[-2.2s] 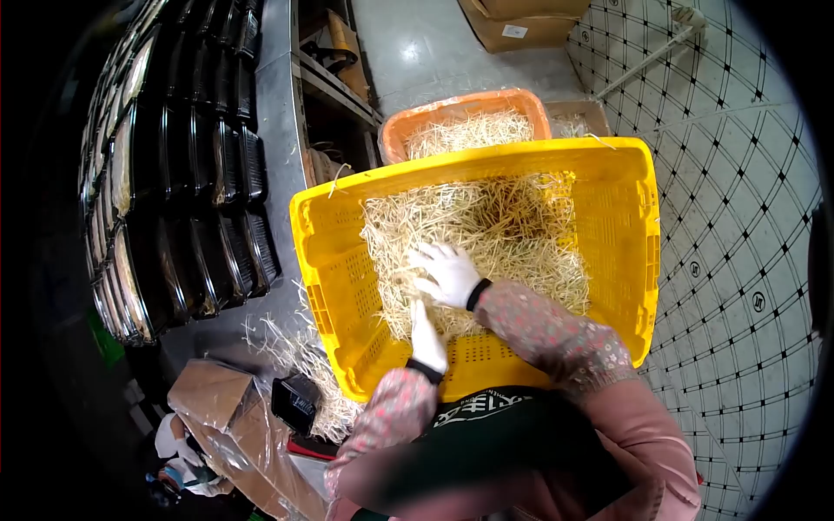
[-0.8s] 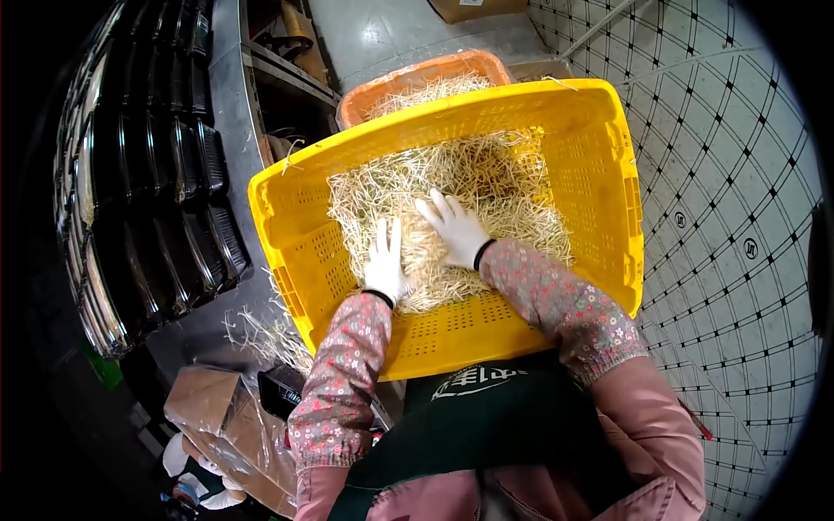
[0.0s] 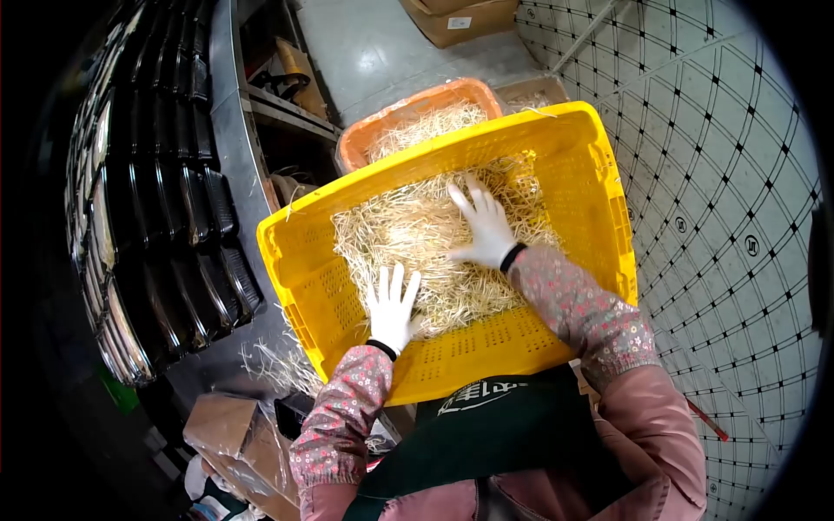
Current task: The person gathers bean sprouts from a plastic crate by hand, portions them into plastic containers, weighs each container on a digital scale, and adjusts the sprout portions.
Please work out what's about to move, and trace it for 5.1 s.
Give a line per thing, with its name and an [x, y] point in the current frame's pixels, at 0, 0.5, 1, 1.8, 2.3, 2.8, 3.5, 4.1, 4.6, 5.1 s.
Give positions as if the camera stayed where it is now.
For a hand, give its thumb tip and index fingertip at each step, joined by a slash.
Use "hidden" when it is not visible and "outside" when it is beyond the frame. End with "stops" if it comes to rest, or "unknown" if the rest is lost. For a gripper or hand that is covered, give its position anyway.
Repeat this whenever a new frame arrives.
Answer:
black plastic tray: [292, 414] [292, 414] [292, 414] [292, 414] [292, 414] [292, 414] [286, 473] [340, 512] [344, 519] outside
handful of bean sprouts: [424, 238] [436, 225] [448, 209] [420, 251] [430, 213] [442, 213] [339, 364] outside stops
left hand: [418, 318]/[416, 273] [422, 254]/[414, 198] [408, 267]/[432, 236] [417, 266]/[405, 259] [296, 389]/[278, 377] [305, 449]/[306, 453] [283, 490]/[278, 486] [340, 520]/[332, 514] [349, 518]/[334, 520] outside
right hand: [451, 257]/[452, 185] [462, 240]/[449, 192] [464, 217]/[461, 194] [433, 287]/[430, 228] [441, 246]/[457, 188] [445, 226]/[455, 197] [352, 385]/[316, 347] [335, 518]/outside [349, 520]/outside [340, 518]/outside

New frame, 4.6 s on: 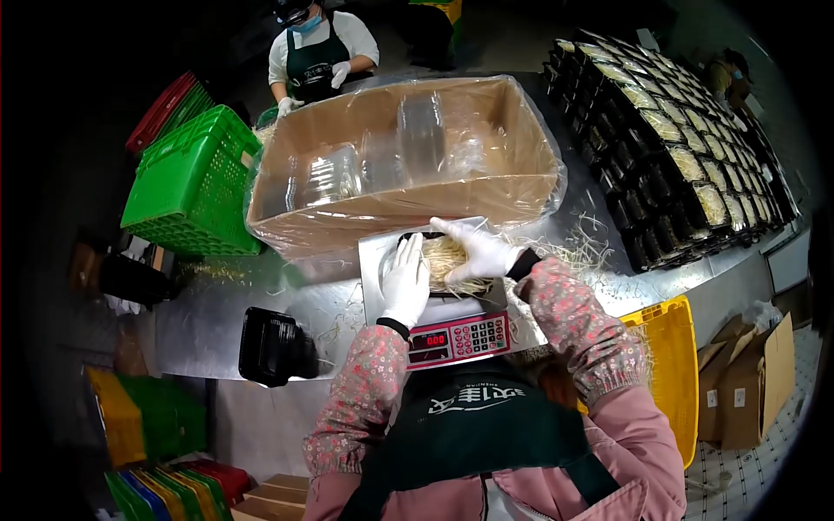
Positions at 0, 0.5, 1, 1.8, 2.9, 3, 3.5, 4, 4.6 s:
left hand: [422, 264]/[418, 236] [431, 250]/[414, 220] [451, 265]/[434, 234] [383, 262]/[376, 244] [435, 281]/[407, 233] [419, 297]/[377, 252] [454, 262]/[447, 232] [459, 274]/[425, 225] [361, 320]/[346, 308]
right hand: [451, 276]/[438, 221] [467, 267]/[459, 199] [495, 250]/[494, 245] [473, 257]/[459, 212] [544, 227]/[546, 222] [551, 240]/[553, 231] [440, 259]/[455, 232] [428, 174]/[432, 157] [324, 203]/[324, 188]

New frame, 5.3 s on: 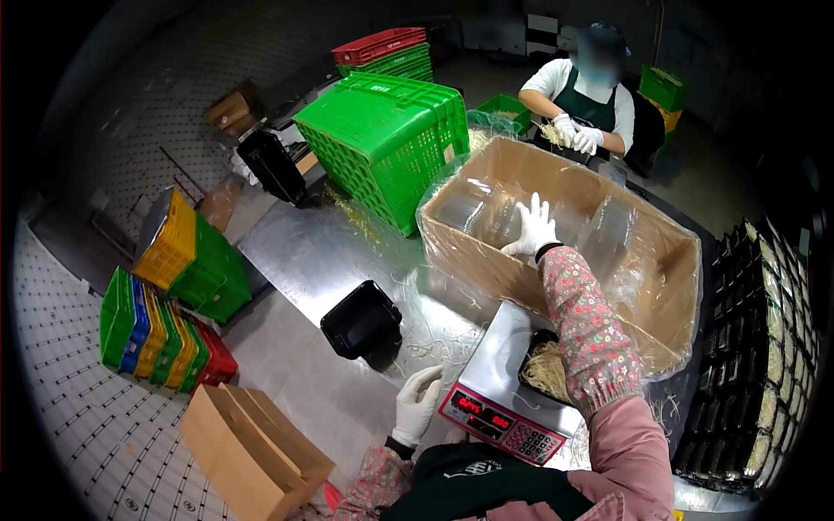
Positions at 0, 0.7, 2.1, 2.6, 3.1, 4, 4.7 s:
black plastic tray: [547, 367] [547, 367] [547, 367] [547, 367] [547, 367] [547, 367] [567, 373]
clear plastic lid: [511, 221] [531, 229] [685, 283] [605, 306] [570, 314] [557, 354] [541, 365]
small stack of clear plastic lids: [511, 225] [530, 236] [649, 321] stops
handful of bean sprouts: [549, 370] [549, 370] [549, 370] [549, 370] [554, 368] [579, 381] [591, 388]
left hand: [438, 384]/[439, 369] [442, 378]/[447, 366] [507, 353]/[507, 332] [519, 299]/[531, 290] [539, 322]/[549, 314] [501, 348]/[504, 323] [505, 350]/[499, 319]
right hand: [509, 255]/[521, 213] [547, 243]/[555, 213] [696, 286]/[697, 278] [609, 356]/[619, 321] [552, 380]/[567, 347] [638, 388]/[639, 370] [618, 369]/[620, 351]

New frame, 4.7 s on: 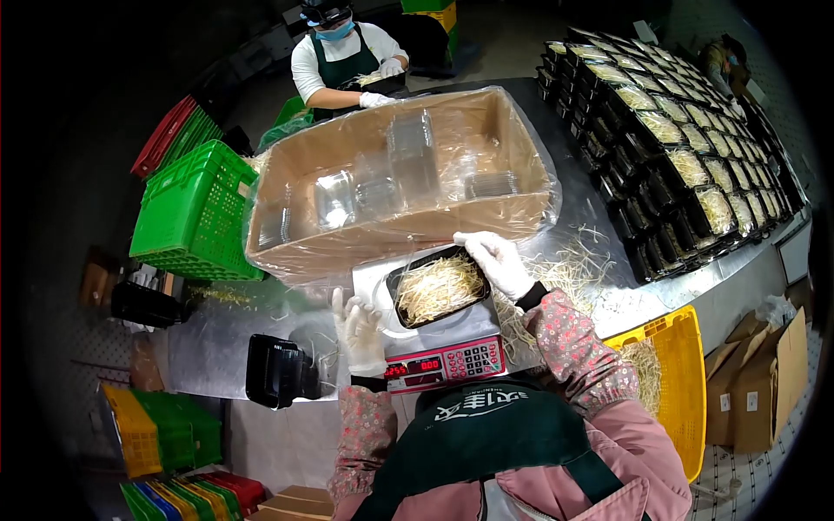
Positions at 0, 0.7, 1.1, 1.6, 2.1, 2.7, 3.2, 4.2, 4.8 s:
black plastic tray: [439, 287] [436, 284] [437, 284] [445, 279] [553, 276] [559, 163] stops
black plastic tray: [272, 370] [272, 370] [272, 370] [272, 370] [272, 370] [272, 370] [272, 370] [261, 363] [563, 277]
clear plastic lid: [397, 300] [435, 282] [438, 283] [447, 277] [560, 271] [561, 161] stops
handful of bean sprouts: [439, 288] [437, 285] [438, 286] [448, 279] [563, 271] [561, 162] stops
left hand: [358, 310]/[339, 290] [390, 274]/[389, 268] [392, 273]/[393, 268] [414, 310]/[406, 318] [500, 269]/[497, 255] [472, 284]/[474, 277] [457, 285]/[459, 278] [267, 367]/[265, 377] [550, 301]/[558, 295]
right hand: [469, 250]/[461, 234] [460, 248]/[464, 247] [461, 247]/[464, 250] [487, 291]/[496, 286] [569, 255]/[569, 247] [564, 170]/[568, 177] [554, 265]/[547, 247] [548, 301]/[557, 274] [647, 404]/[679, 399]

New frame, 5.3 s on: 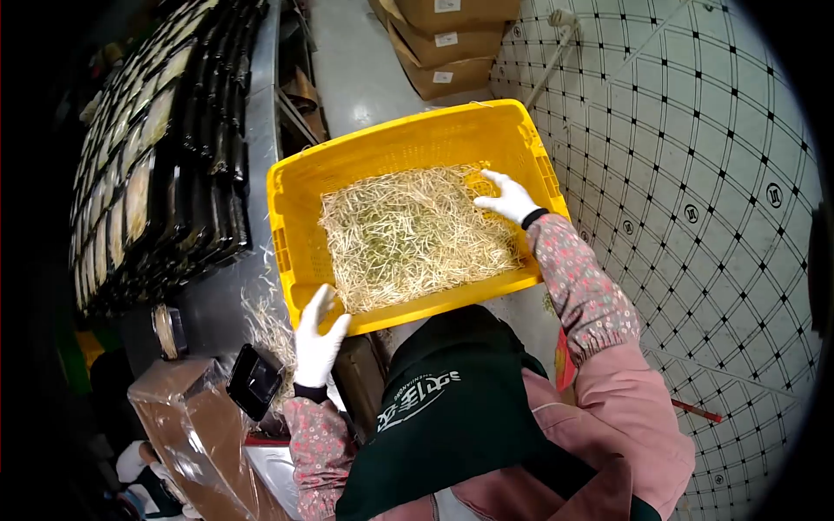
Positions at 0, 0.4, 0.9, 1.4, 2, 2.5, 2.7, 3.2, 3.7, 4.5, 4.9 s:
handful of bean sprouts: hidden hidden hidden hidden hidden hidden hidden [420, 215] [381, 246] [377, 234] [381, 216]
left hand: [346, 319]/[325, 288] [433, 281]/[425, 266] [451, 275]/[443, 272] [452, 266]/[437, 275] [463, 251]/[457, 268] [424, 222]/[429, 235] [431, 245]/[418, 243] [427, 219]/[431, 225] [354, 254]/[354, 262] [367, 243]/[384, 244] [383, 259]/[371, 272]
right hand: [476, 203]/[484, 171] [472, 260]/[481, 225] [467, 255]/[488, 251] [467, 261]/[476, 257] [472, 270]/[470, 252] [456, 242]/[458, 203] [486, 204]/[498, 193] [433, 214]/[439, 207] [470, 232]/[489, 207] [383, 236]/[388, 220] [388, 193]/[392, 169]

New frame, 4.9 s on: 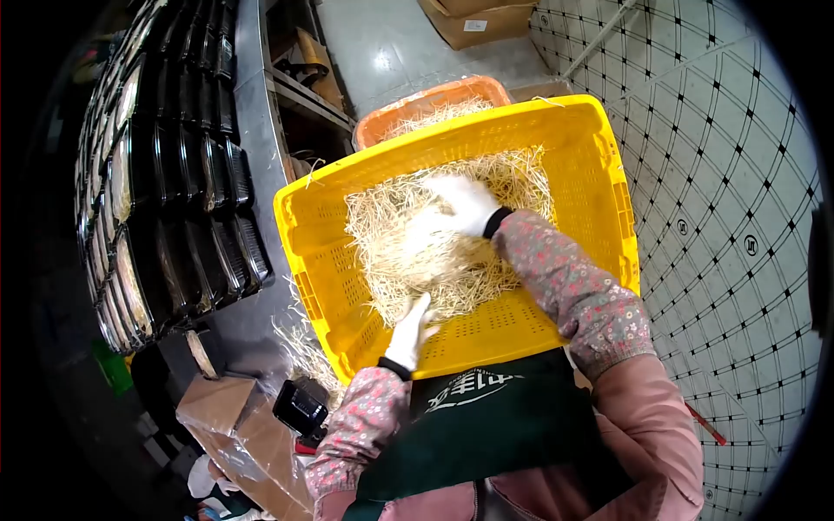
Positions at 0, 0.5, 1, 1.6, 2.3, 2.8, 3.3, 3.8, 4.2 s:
handful of bean sprouts: [420, 241] [422, 237] [445, 200] [437, 224] [427, 213] [412, 253] [408, 232] [413, 223] [414, 235]
left hand: [425, 297]/[411, 294] [422, 265]/[390, 209] [394, 287]/[389, 266] [429, 249]/[413, 183] [420, 273]/[406, 223] [394, 265]/[394, 259] [289, 395]/[278, 379] [297, 440]/[296, 441] [297, 423]/[298, 419]
right hand: [427, 220]/[430, 180] [460, 251]/[418, 196] [471, 200]/[472, 192] [465, 241]/[445, 181] [457, 222]/[438, 183] [425, 286]/[416, 221] [435, 250]/[418, 191] [440, 242]/[423, 201] [417, 264]/[395, 211]

